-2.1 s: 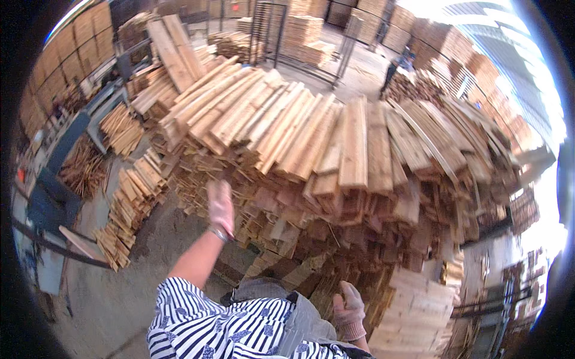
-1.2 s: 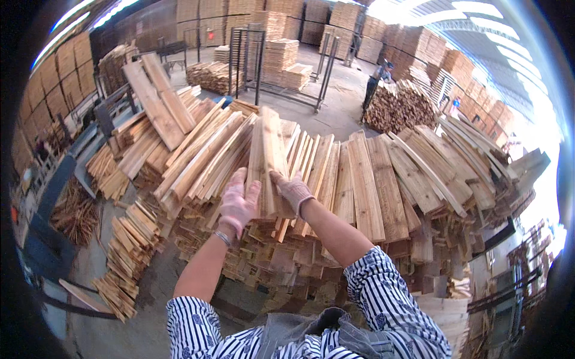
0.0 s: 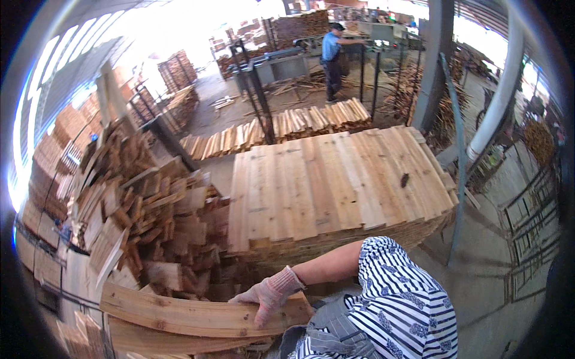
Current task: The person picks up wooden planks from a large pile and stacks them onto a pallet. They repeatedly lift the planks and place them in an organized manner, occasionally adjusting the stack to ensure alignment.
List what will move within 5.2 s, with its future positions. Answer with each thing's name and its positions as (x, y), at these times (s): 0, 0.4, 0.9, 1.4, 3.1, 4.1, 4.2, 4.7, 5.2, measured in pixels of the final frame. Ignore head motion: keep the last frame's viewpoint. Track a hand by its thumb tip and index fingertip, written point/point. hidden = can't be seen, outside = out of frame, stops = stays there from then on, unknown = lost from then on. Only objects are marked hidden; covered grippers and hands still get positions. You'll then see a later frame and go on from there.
grooved wooden plank: (184, 339) (280, 200) (335, 197) (336, 195) (273, 248) (295, 243) (293, 248) (295, 252) (317, 204)
grooved wooden plank: hidden hidden (346, 196) (348, 192) (402, 218) (433, 226) (434, 222) (425, 177) (398, 175)
knotty wooden plank: (205, 316) (298, 191) (417, 163) (416, 168) (420, 163) stops
left hand: (193, 335)/(196, 317) (284, 193)/(286, 187) (348, 187)/(323, 172) (351, 189)/(324, 173) (265, 244)/(267, 238) (290, 244)/(281, 233) (289, 247)/(280, 237) (282, 235)/(280, 236) (250, 201)/(236, 201)
right hand: (261, 329)/(227, 308) (310, 225)/(307, 192) (419, 182)/(424, 167) (418, 184)/(423, 174) (418, 206)/(416, 215) (448, 208)/(443, 213) (447, 203)/(444, 206) (417, 173)/(430, 163) (395, 181)/(399, 165)

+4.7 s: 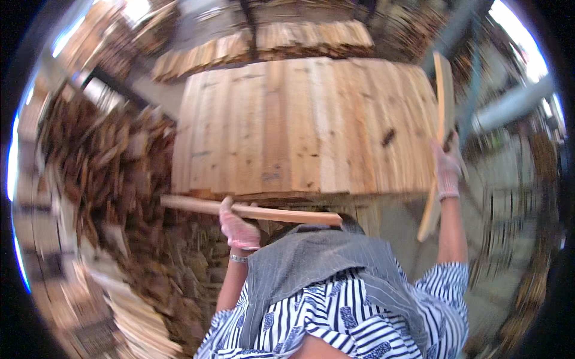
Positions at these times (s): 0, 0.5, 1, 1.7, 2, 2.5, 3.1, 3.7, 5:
grooved wooden plank: (252, 212) (285, 149) (285, 149) (285, 149) (285, 149) (282, 146) (270, 64) (249, 79) (226, 84)
grooved wooden plank: (442, 148) (399, 127) (391, 113) (401, 117) (403, 115) (408, 118) (414, 119) (397, 115) (359, 72)
left hand: (231, 195)/(232, 193) (193, 144)/(180, 143) (195, 131)/(175, 137) (214, 71)/(211, 76) (214, 74)/(208, 75) (289, 175)/(320, 149) (280, 89)/(285, 52) (273, 94)/(271, 66) (301, 161)/(283, 140)
right hand: (433, 140)/(451, 131) (398, 134)/(407, 115) (402, 143)/(413, 124) (396, 146)/(409, 130) (396, 141)/(408, 126) (393, 138)/(404, 123) (393, 136)/(406, 119) (401, 144)/(411, 122) (376, 82)/(359, 62)

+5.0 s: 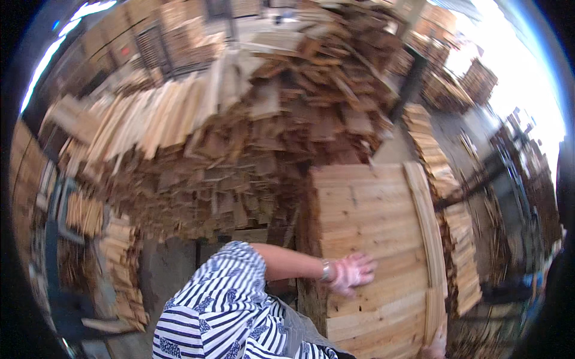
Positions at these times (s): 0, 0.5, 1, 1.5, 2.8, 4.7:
grooved wooden plank: (435, 328) hidden hidden hidden (421, 322) (421, 322)
reddish wooden plank: hidden hidden (138, 128) (130, 128) (257, 128) (339, 217)
pale wooden plank: hidden hidden (138, 120) (135, 119) (282, 152) (339, 320)
left hand: (353, 294)/(371, 274) (149, 156)/(129, 148) (146, 144)/(136, 139) (134, 146)/(134, 144) (254, 134)/(266, 115) (330, 227)/(344, 222)
right hand: (425, 340)/(443, 321) (272, 276)/(272, 258) (249, 252)/(256, 234) (214, 231)/(216, 213) (253, 166)/(292, 152) (329, 306)/(344, 289)

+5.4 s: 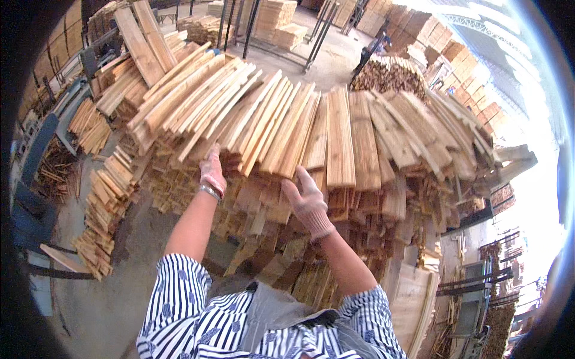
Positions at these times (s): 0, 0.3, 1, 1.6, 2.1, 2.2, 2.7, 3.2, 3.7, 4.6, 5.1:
bundle of wooden planks: (268, 124) (263, 107) (261, 148) (258, 176) (282, 159) (306, 172) (399, 320) (382, 351) (382, 340) (390, 299) outside
left hand: (213, 146)/(216, 154) (222, 140)/(225, 154) (231, 199)/(248, 203) (240, 159)/(240, 165) (280, 176)/(279, 182) (299, 183)/(297, 188) (403, 307)/(399, 305) (413, 290)/(420, 263) (394, 289)/(408, 269) (402, 270)/(405, 261) (401, 290)/(411, 285)
right hand: (284, 185)/(297, 171) (246, 142)/(275, 136) (278, 203)/(288, 182) (270, 192)/(261, 187) (253, 203)/(279, 175) (281, 208)/(311, 181) (394, 331)/(408, 323) outside (382, 342)/(391, 356) (394, 311)/(395, 323) outside

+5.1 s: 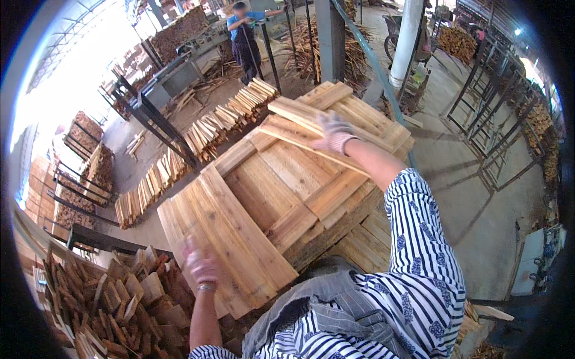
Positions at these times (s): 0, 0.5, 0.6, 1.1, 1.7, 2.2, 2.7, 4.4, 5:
bundle of wooden planks: (328, 135) (321, 138) (325, 136) (301, 165) (276, 191) (282, 180) (197, 281) stops
left hand: (209, 245)/(195, 236) (318, 158)/(318, 158) (317, 159)/(316, 159) (246, 203)/(227, 197) (244, 224)/(224, 220) (247, 222)/(226, 218) (261, 216)/(243, 211) unknown
right hand: (306, 149)/(314, 119) (324, 149)/(324, 122) (326, 147)/(325, 123) (300, 179)/(297, 147) (278, 200)/(278, 171) (298, 180)/(302, 160) (291, 183)/(280, 173) unknown

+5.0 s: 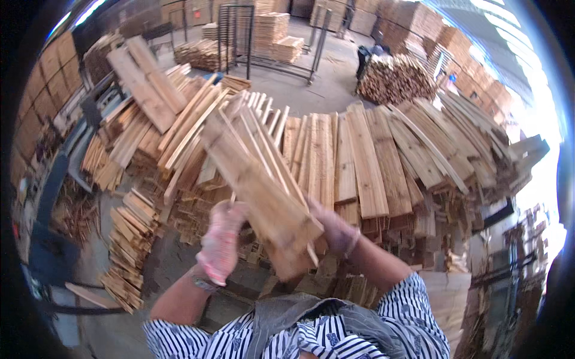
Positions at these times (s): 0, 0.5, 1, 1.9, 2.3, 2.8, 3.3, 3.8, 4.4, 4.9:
bundle of wooden planks: (261, 188) (294, 205) (421, 231) (416, 323) (399, 350) (414, 342) (401, 348) (412, 349) (410, 340) (425, 311)
few pale wooden planks: (279, 166) (319, 202) (446, 246) outside outside outside outside outside outside outside
left hand: (234, 215)/(236, 191) (283, 199)/(275, 189) (431, 225)/(430, 219) (428, 327)/(428, 324) (409, 351)/(408, 342) (428, 338)/(427, 332) (416, 348)/(418, 340) (428, 347)/(428, 343) (406, 352)/(428, 330) (426, 321)/(451, 307)
right hand: (292, 218)/(286, 192) (308, 243)/(304, 232) (433, 248)/(435, 235) outside outside outside outside outside outside outside

